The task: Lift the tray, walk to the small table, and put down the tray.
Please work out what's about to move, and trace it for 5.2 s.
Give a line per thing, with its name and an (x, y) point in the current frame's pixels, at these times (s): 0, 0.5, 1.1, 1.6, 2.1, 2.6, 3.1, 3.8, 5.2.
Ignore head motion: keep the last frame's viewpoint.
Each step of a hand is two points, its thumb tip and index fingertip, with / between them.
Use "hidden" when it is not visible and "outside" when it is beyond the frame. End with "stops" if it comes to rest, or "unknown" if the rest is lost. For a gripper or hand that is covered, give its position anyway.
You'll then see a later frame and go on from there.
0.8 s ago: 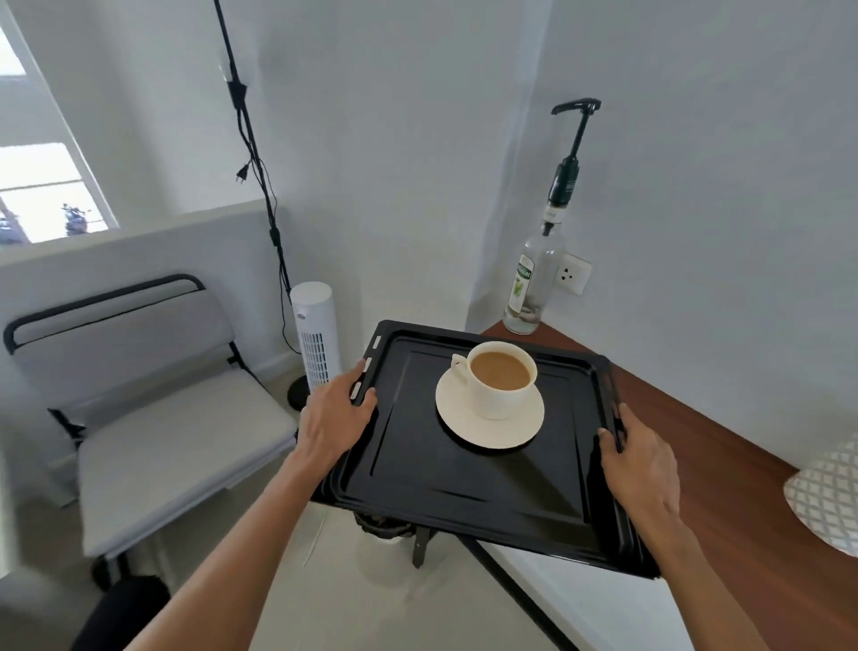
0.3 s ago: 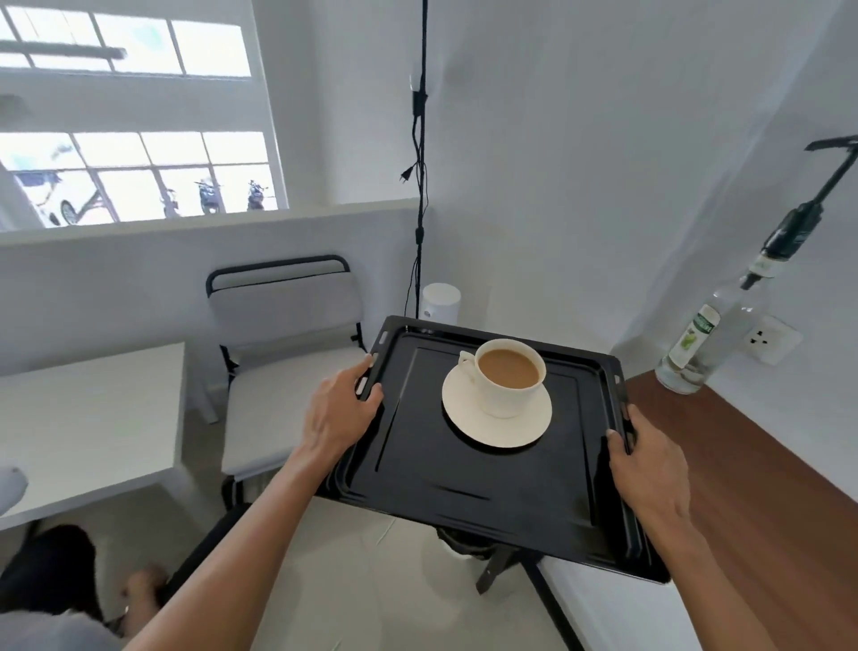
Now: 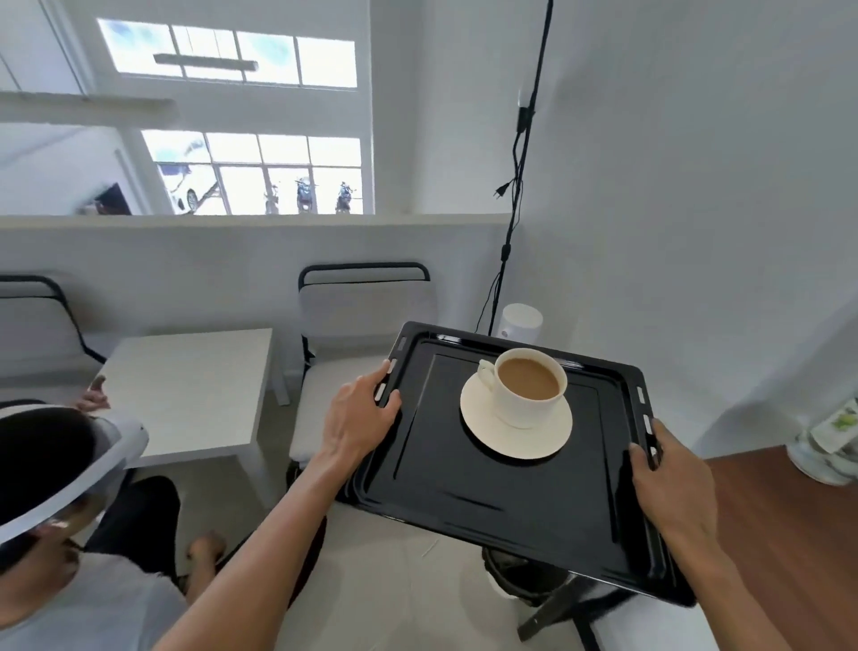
black tray with cup and saucer: (511, 454) (433, 414) (411, 403) (407, 409) (357, 407) (256, 381) (185, 358) (147, 336) (174, 374)
left hand: (395, 387)/(385, 353) (312, 377)/(295, 345) (282, 385)/(257, 354) (278, 401)/(247, 373) (227, 410)/(191, 388) (131, 384)/(102, 365) (72, 368)/(60, 360) (64, 341)/(56, 331) (124, 374)/(118, 367)
right hand: (639, 445)/(634, 424) (531, 383)/(531, 366) (499, 360)/(502, 338) (495, 361)/(494, 334) (441, 357)/(445, 330) (347, 338)/(355, 315) (270, 321)/(281, 301) (224, 316)/(236, 302) (230, 365)/(241, 355)

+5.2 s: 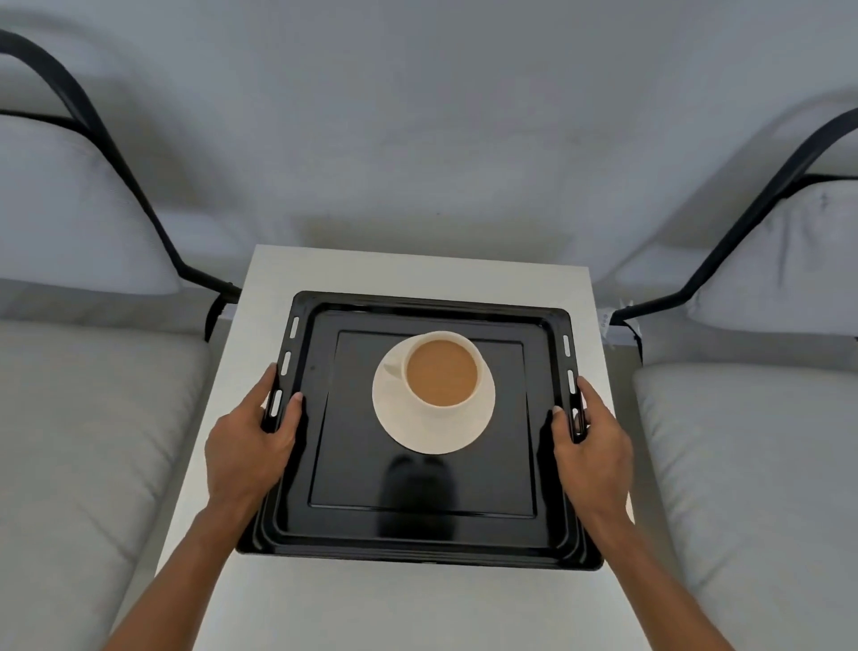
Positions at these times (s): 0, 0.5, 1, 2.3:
left hand: (295, 395)/(273, 365) (305, 386)/(282, 357) (309, 386)/(285, 358) (387, 635)/(366, 559)
right hand: (559, 411)/(578, 378) (551, 401)/(571, 372) (548, 399)/(569, 370) (456, 616)/(481, 552)

